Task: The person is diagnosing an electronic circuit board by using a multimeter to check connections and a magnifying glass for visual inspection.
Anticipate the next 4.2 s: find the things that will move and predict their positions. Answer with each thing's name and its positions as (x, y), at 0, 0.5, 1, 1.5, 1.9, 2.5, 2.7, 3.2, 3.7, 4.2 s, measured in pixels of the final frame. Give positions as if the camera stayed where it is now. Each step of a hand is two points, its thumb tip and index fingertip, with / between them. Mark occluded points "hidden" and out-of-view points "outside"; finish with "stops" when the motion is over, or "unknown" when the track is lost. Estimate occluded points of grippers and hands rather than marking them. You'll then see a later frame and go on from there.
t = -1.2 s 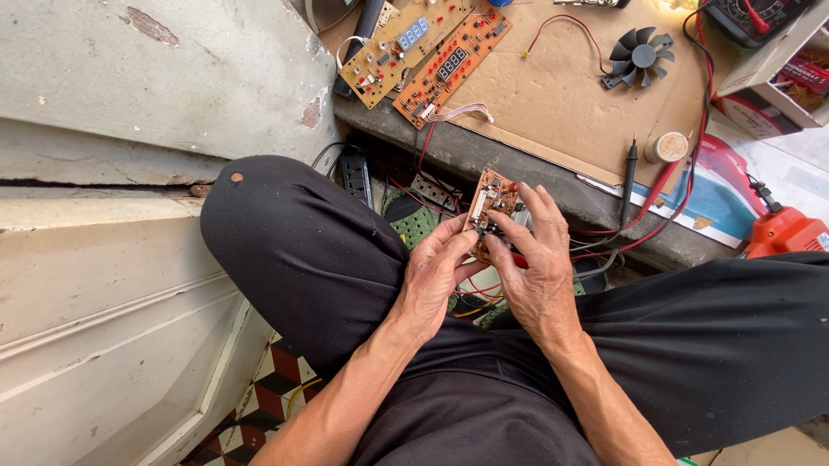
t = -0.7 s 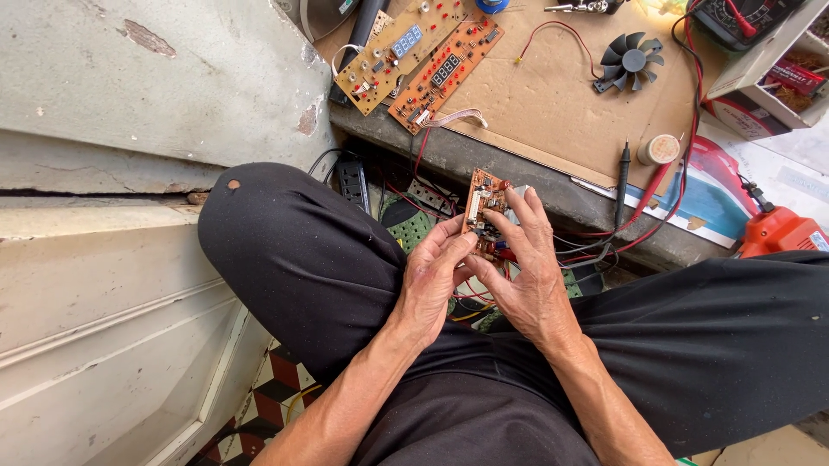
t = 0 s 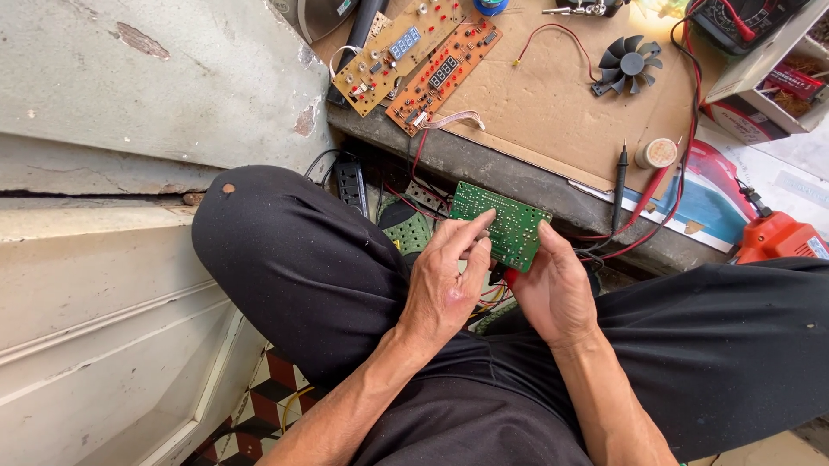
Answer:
green and brown circuit board with clip leads: (500, 225) (496, 232) (496, 232) (495, 230) (497, 228) (505, 210) (505, 209) (511, 211) (508, 208) (506, 219)
left hand: (486, 242)/(494, 212) (482, 246)/(491, 212) (485, 250)/(497, 224) (492, 255)/(502, 227) (500, 256)/(504, 220) (511, 239)/(502, 209) (487, 236)/(492, 218) (471, 235)/(483, 218) (509, 238)/(506, 211) (516, 253)/(516, 219)
right hand: (546, 226)/(520, 207) (546, 220)/(518, 209) (544, 221)/(518, 210) (541, 222)/(516, 211) (539, 229)/(511, 211) (495, 249)/(509, 203) (484, 250)/(504, 203) (476, 243)/(500, 212) (488, 246)/(515, 209) (533, 238)/(527, 207)

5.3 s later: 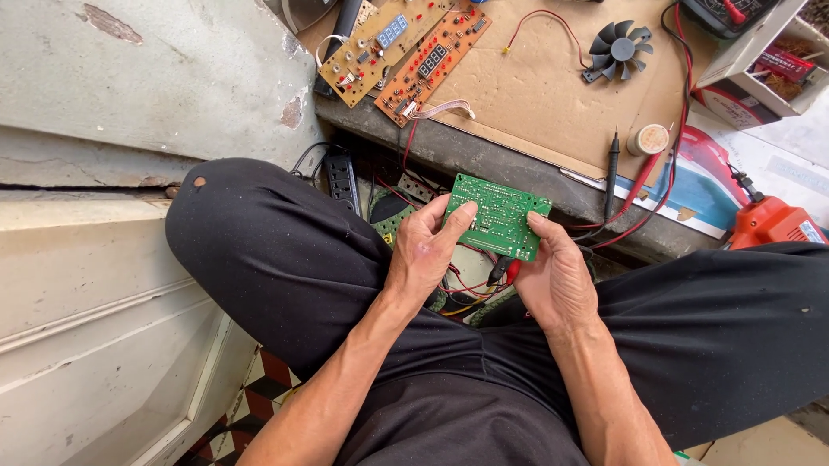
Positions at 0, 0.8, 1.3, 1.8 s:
right hand: (529, 214)/(523, 204) (510, 218)/(508, 207) stops

